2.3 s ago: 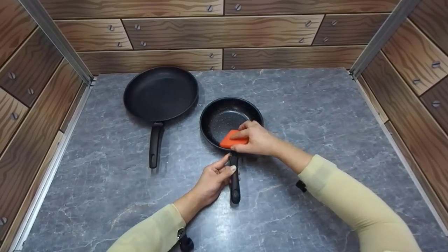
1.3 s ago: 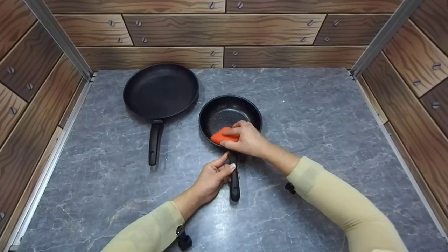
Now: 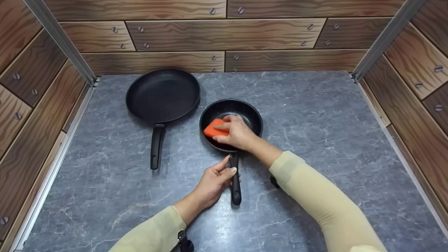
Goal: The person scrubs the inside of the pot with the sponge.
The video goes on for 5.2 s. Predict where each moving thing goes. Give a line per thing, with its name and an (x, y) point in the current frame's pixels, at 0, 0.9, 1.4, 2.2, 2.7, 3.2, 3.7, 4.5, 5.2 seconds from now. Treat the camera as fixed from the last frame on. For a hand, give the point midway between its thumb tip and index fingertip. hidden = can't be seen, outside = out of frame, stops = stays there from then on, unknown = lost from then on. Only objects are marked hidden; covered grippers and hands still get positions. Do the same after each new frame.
orange sponge: (216, 129) (222, 121) (226, 118) (233, 117) (237, 119) (240, 122) (240, 124) (238, 129) (236, 134)
right hand: (221, 135) (226, 129) (230, 128) (238, 127) (242, 129) (245, 132) (245, 134) (245, 139) (243, 144)

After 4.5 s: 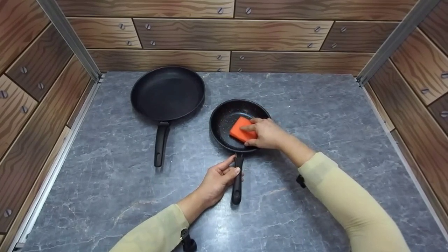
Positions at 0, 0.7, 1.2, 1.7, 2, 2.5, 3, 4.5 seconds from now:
orange sponge: (242, 130) (240, 134) (236, 135) (232, 133) (229, 130) (227, 125) (229, 123) (241, 121)
right hand: (248, 139) (247, 144) (242, 145) (238, 142) (235, 139) (233, 134) (234, 131) (247, 130)

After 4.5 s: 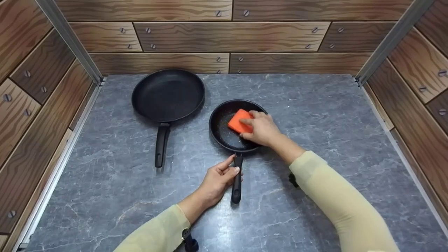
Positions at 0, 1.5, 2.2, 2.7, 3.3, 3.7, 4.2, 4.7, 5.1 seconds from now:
orange sponge: (240, 122) (297, 124) (310, 129) (312, 131) (312, 132) stops
left hand: (243, 164) (243, 164) (243, 164) (243, 164) (244, 164) (243, 165) (231, 161) (224, 150) (228, 153)
right hand: (246, 130) (300, 132) (312, 136) (315, 138) (314, 138) (313, 136) (295, 139) (275, 148) (268, 154)

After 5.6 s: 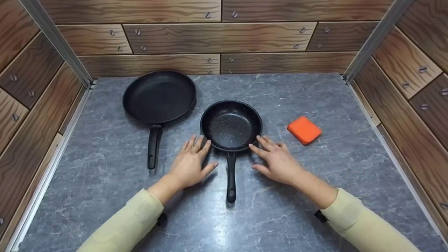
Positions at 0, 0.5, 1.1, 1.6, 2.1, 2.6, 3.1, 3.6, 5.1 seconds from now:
small black speckled frying pan: (232, 128) (233, 127) (245, 118) (256, 108) (265, 101) (268, 96) stops
right hand: (256, 158) (258, 157) (270, 143) (283, 131) (291, 121) (294, 116) (296, 113) (296, 112) (204, 115)

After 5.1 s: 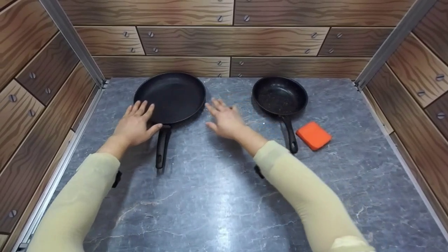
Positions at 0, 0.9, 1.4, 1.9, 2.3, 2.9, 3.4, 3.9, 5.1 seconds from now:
large black frying pan: (170, 101) (170, 100) (176, 103) (183, 106) (190, 109) (204, 116) (212, 121) (218, 126) (222, 129)
left hand: (167, 118) (161, 127) (167, 131) (175, 135) (182, 139) (197, 149) (205, 155) unknown
right hand: (213, 117) (200, 126) (207, 127) unknown

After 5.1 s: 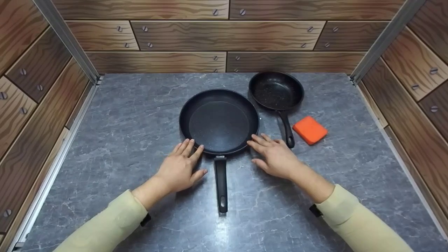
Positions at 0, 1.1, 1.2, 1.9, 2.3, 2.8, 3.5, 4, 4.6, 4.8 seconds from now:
orange sponge: (310, 130) (310, 130) (310, 130) (309, 129) (308, 129) (311, 128) (276, 112) (251, 125) (243, 132) (242, 135)
left hand: (212, 160) (216, 160) (217, 162) (224, 164) stops
right hand: (255, 154) (272, 138) (280, 132) (314, 130) (312, 134) (315, 133) (283, 123) (258, 135) (249, 141) (247, 141)

